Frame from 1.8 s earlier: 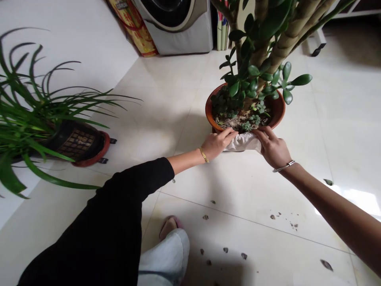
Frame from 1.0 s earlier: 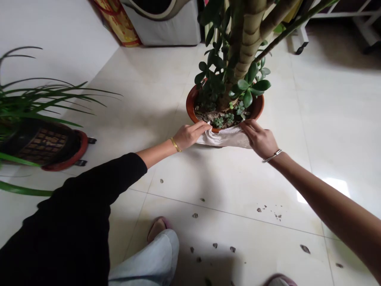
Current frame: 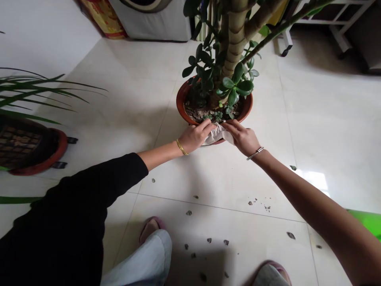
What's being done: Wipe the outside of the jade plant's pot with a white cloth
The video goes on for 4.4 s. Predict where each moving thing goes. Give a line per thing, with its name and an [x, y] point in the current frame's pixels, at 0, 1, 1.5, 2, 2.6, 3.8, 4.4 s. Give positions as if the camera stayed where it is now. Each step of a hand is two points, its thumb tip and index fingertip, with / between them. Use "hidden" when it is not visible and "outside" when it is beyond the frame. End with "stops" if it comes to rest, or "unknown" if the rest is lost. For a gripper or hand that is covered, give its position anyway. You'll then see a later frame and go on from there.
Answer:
white cloth: [218, 134] [221, 134] [211, 135] [215, 136] [218, 135] [209, 135] [218, 133]
jade plant in terracotta-colored pot: [214, 99] [211, 101] [209, 98] [211, 100] [210, 98] [205, 98] [206, 99]
right hand: [228, 132]/[219, 125] [232, 130]/[223, 123] [222, 133]/[212, 124] [223, 130]/[217, 124] [229, 126]/[224, 121] [219, 132]/[210, 124] [226, 125]/[224, 118]

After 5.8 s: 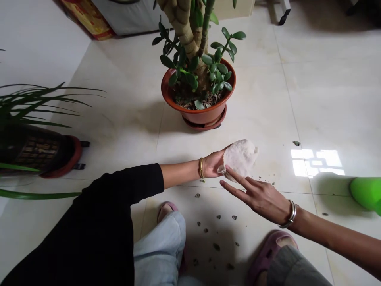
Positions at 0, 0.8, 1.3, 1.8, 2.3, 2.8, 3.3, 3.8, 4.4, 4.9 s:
white cloth: hidden [234, 153] [227, 133] [223, 124] [218, 114] [219, 111] [205, 119] [231, 102] [210, 117] [230, 103]
jade plant in terracotta-colored pot: [199, 89] [199, 89] [208, 88] stops
right hand: [250, 187]/[221, 180] [233, 154]/[237, 130] [229, 136]/[232, 129] unknown

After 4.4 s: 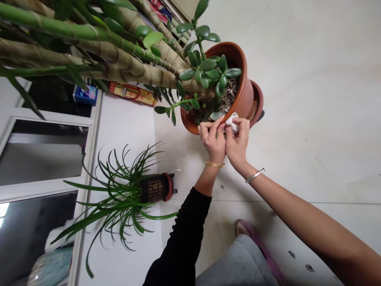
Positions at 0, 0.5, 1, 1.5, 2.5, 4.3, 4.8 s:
white cloth: [232, 122] [253, 84] [233, 122] [254, 93] [256, 95] [236, 134] [243, 108]
left hand: [224, 124]/[223, 117] [225, 124]/[225, 116] [225, 123]/[224, 115] [225, 124]/[224, 115] [226, 122]/[226, 115] [226, 123]/[225, 115] [213, 133]/[214, 125]
right hand: [224, 126]/[227, 121] [249, 84]/[248, 82] [223, 122]/[227, 114] [250, 92]/[250, 91] [254, 99]/[256, 96] [237, 133]/[232, 135] [244, 115]/[242, 101]

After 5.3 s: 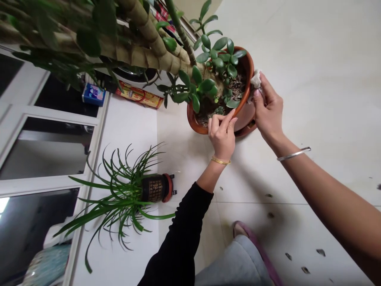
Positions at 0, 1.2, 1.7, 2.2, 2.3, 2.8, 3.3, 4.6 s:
white cloth: [256, 80] [259, 70] [247, 110] [258, 81] [255, 95] [258, 88] [248, 117] [252, 118]
left hand: [236, 118]/[235, 111] [235, 110]/[243, 100] [238, 107]/[243, 100] stops
right hand: [253, 91]/[250, 76] [255, 85]/[252, 67] [230, 128]/[237, 106] [256, 93]/[254, 76] [247, 109]/[253, 89] [258, 95]/[255, 81] [228, 124]/[235, 111] [248, 124]/[252, 109]

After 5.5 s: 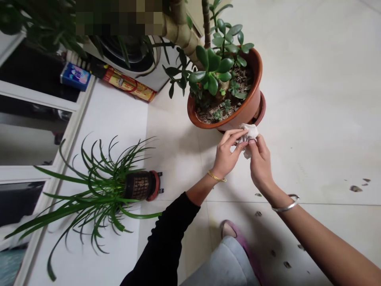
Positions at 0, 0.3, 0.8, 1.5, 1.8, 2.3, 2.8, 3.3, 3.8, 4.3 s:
white cloth: [248, 136] [252, 146] [243, 111] [237, 112] [236, 112] [249, 97] [242, 106] [245, 103] [246, 102] [251, 106]
jade plant in terracotta-colored pot: [226, 89] [226, 89] [226, 89] [226, 89] [226, 89] [228, 86] [229, 83] stops
left hand: [248, 144]/[248, 130] [242, 141]/[243, 138] [234, 119]/[238, 110] [226, 126]/[230, 118] [224, 124]/[230, 119] [240, 110]/[247, 104] [236, 113]/[242, 109] [236, 112]/[240, 108] [241, 121]/[246, 108] [247, 131]/[249, 119]
right hand: [249, 138]/[245, 129] [262, 137]/[260, 138] unknown

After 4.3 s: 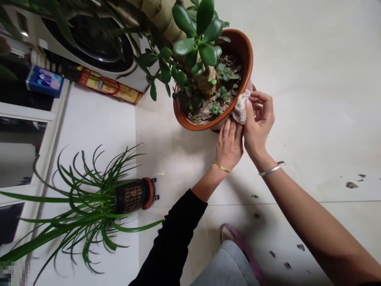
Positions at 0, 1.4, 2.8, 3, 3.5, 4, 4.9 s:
white cloth: [240, 107] [251, 114] [251, 111] [244, 120] [230, 127] [216, 121] [231, 108]
left hand: [239, 134]/[240, 120] [245, 135]/[247, 122] [245, 135]/[248, 120] [239, 146]/[241, 130] [231, 147]/[231, 133] [208, 130]/[209, 125] [229, 112]/[226, 106]
right hand: [246, 105]/[246, 99] [249, 108]/[253, 109] [248, 111]/[248, 105] [245, 121]/[243, 116] [237, 127]/[239, 117] [216, 127]/[205, 119] [231, 107]/[228, 101]

